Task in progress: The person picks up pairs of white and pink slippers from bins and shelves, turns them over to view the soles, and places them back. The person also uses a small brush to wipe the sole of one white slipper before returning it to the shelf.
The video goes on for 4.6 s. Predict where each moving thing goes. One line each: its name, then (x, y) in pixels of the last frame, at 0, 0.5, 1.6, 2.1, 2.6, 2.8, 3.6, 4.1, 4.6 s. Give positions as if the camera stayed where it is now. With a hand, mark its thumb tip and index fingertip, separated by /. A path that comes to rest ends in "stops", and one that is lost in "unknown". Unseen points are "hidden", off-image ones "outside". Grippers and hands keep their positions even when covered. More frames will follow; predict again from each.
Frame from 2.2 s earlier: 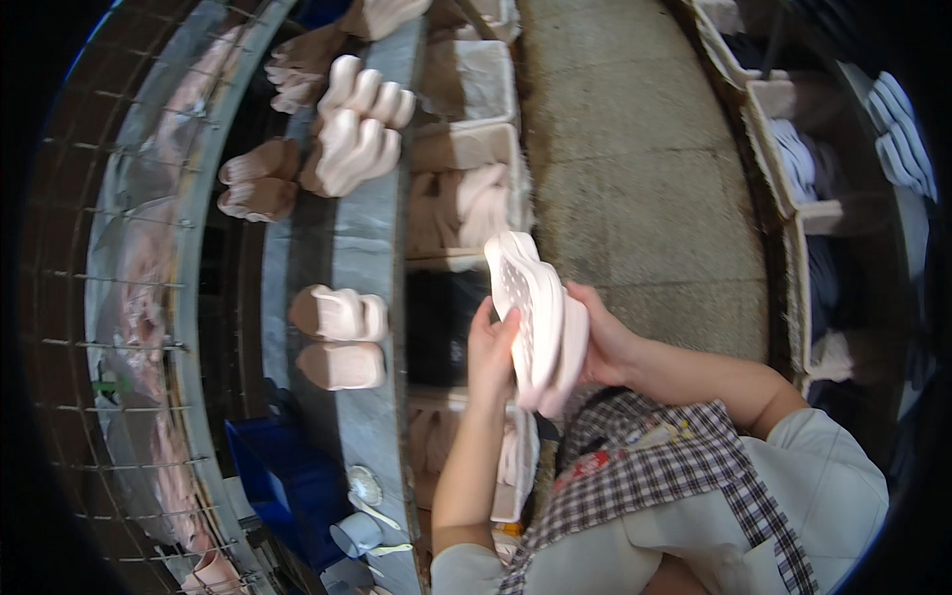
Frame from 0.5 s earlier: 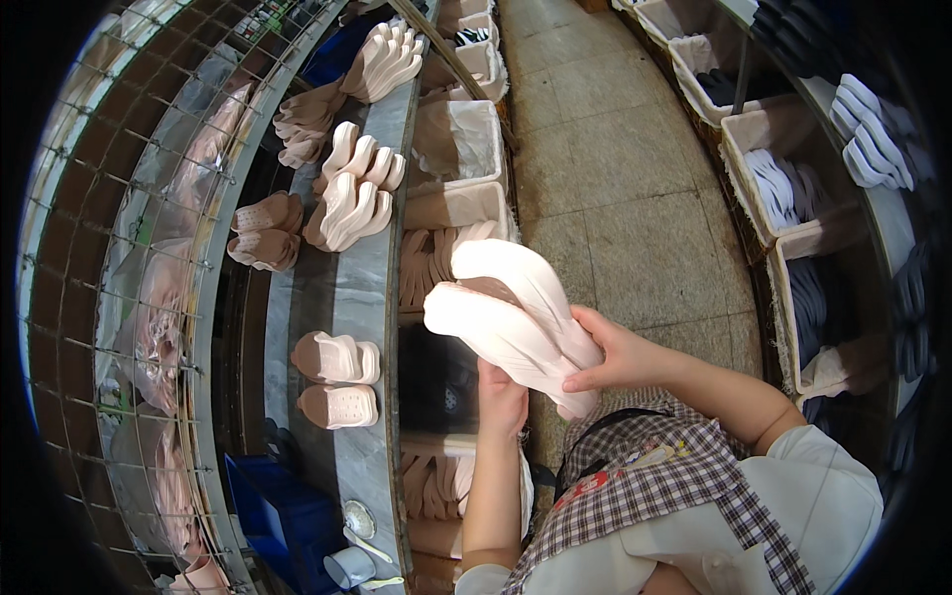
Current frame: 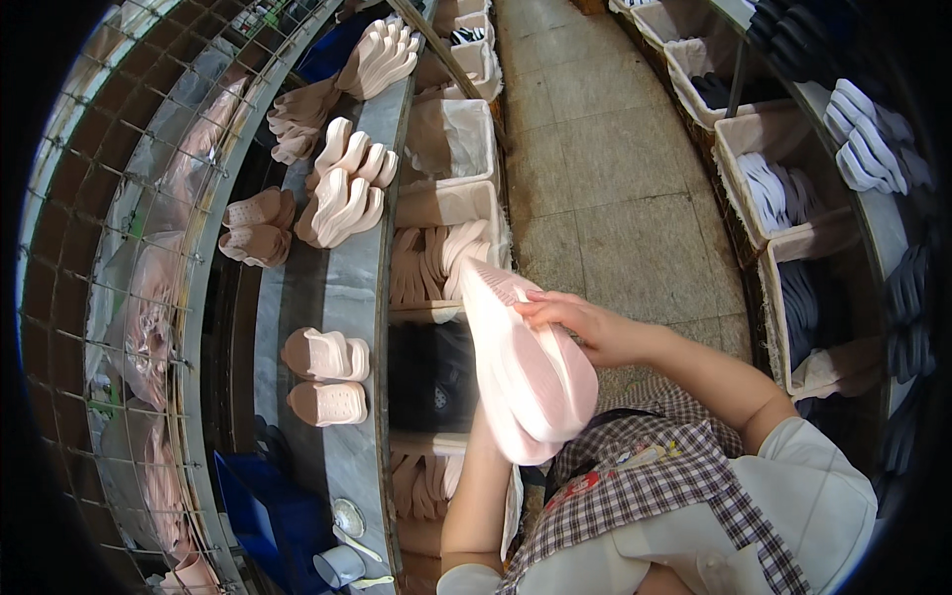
pair of pale pink slipper soles: (528, 364) (501, 345) (376, 399) (295, 457) (305, 399) (297, 396) stops
stack of pale pink slipper soles: (259, 208) (259, 208) (259, 208) (259, 208) (259, 208) (259, 208) (259, 208) (262, 227) (276, 182)
left hand: (515, 349)/(529, 333) (501, 350)/(505, 334) (412, 413)/(426, 374) (287, 465)/(292, 438) (301, 403)/(314, 396) (290, 402)/(295, 406) (263, 221)/(271, 223) (274, 229)/(281, 228) (279, 196)/(286, 196)
right hand: (553, 355)/(528, 321) (561, 375)/(540, 339) (485, 477)/(438, 419) (486, 419)/(476, 408) (574, 371)/(568, 364) (617, 345)/(612, 338) (551, 226)/(551, 225) (504, 177)/(506, 177) (387, 135)/(383, 130)

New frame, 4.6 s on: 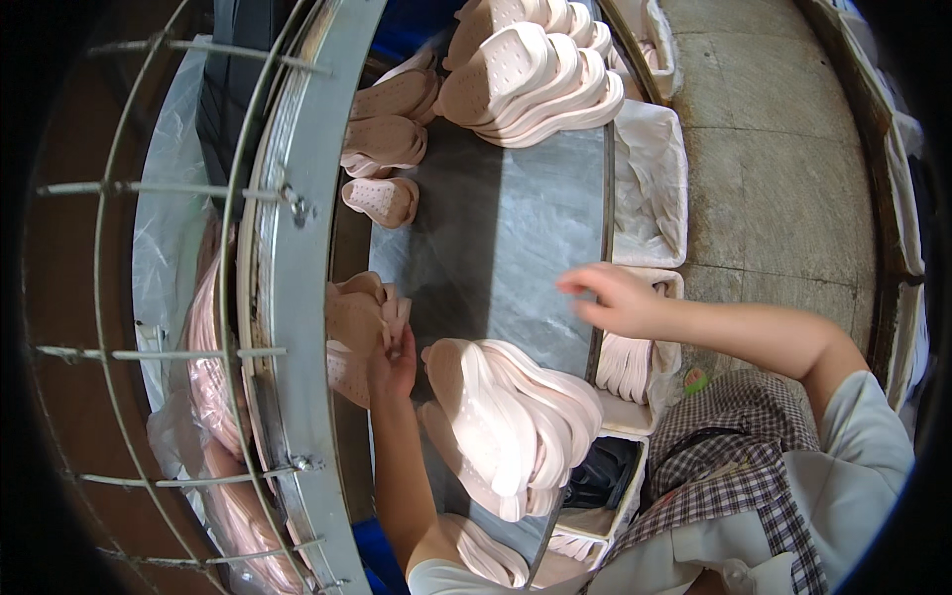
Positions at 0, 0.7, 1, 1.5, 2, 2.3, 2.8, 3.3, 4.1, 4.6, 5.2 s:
stack of pale pink slipper soles: (364, 315) (468, 266) (583, 277) (556, 303) (591, 289) (628, 316) (721, 331) (736, 348) (739, 342) (723, 311) (716, 328)
pale pink slipper sole with yellow stain: hidden hidden hidden hidden (625, 252) (682, 267) (767, 329) (766, 355) (780, 334) (773, 251) (759, 250)
left hand: (376, 335)/(386, 325) (498, 341)/(521, 332) (663, 346)/(657, 324) (553, 361)/(557, 319) (560, 313)/(557, 283) (602, 303)/(615, 278) (720, 306)/(727, 293) (711, 324)/(733, 320) (736, 338)/(743, 331) (688, 293)/(694, 272) (679, 324)/(683, 298)
right hand: (575, 311)/(564, 287) (522, 241)/(497, 215) (649, 257)/(606, 224) (682, 319)/(640, 272) (658, 301)/(621, 283) (701, 296)/(670, 263) (752, 287)/(717, 315) (763, 313)/(733, 349) (770, 311)/(735, 319) (792, 361)/(757, 264) (797, 384)/(761, 279)

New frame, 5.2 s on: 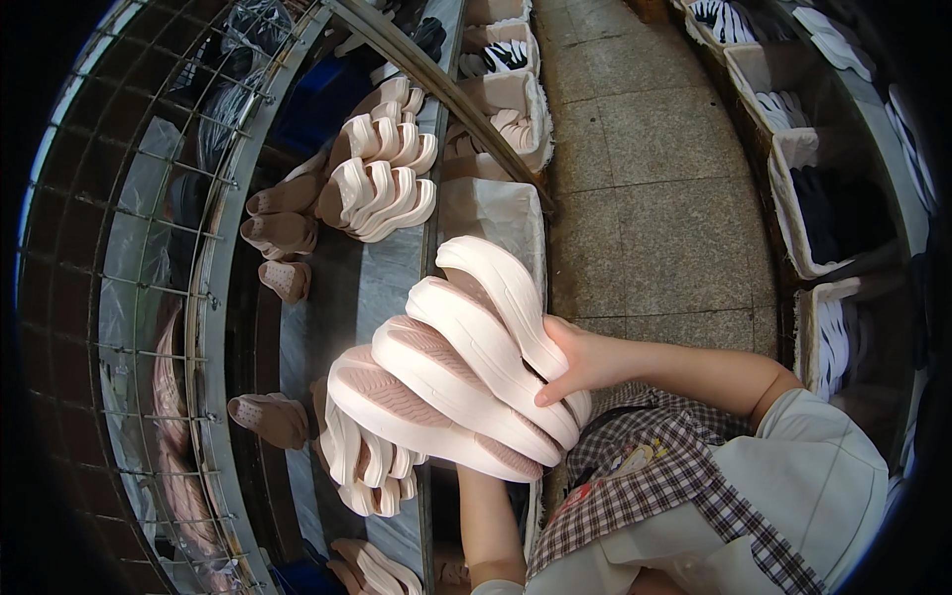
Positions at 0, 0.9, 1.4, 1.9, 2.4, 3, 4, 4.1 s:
stack of pale pink slipper soles: (464, 364) (460, 366) (499, 395) (513, 382) (485, 386) (451, 400) (478, 358) (475, 362)
pale pink slipper sole with yellow stain: (513, 305) (500, 281) (536, 327) (549, 328) (532, 333) (521, 310) (534, 312) (532, 312)
left hand: (452, 365)/(463, 347) (481, 387)/(488, 370) (459, 403)/(476, 369) (458, 404)/(483, 373) (452, 416)/(474, 375) (459, 415)/(486, 376) (433, 388)/(450, 368) (433, 389)/(449, 368)
right hand: (540, 403)/(518, 326) (544, 363)/(507, 282) (556, 312)/(508, 302) (575, 333)/(540, 317) (569, 359)/(537, 318) (579, 300)/(526, 293) (584, 321)/(532, 318) (579, 324)/(529, 316)

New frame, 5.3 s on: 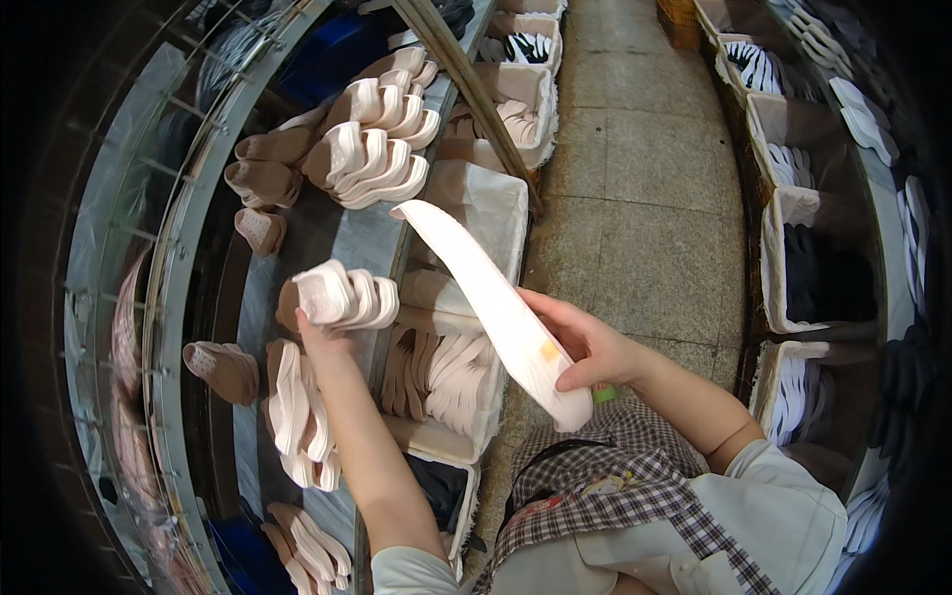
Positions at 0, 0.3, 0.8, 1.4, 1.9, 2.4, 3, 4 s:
stack of pale pink slipper soles: (339, 297) (309, 340) hidden hidden hidden hidden hidden hidden
pale pink slipper sole with yellow stain: (498, 312) (418, 458) outside outside outside outside outside outside
left hand: (301, 308)/(326, 295) (404, 495)/(401, 429) outside outside outside outside outside outside
right hand: (556, 391)/(512, 293) (509, 534)/(444, 446) outside outside outside outside outside outside

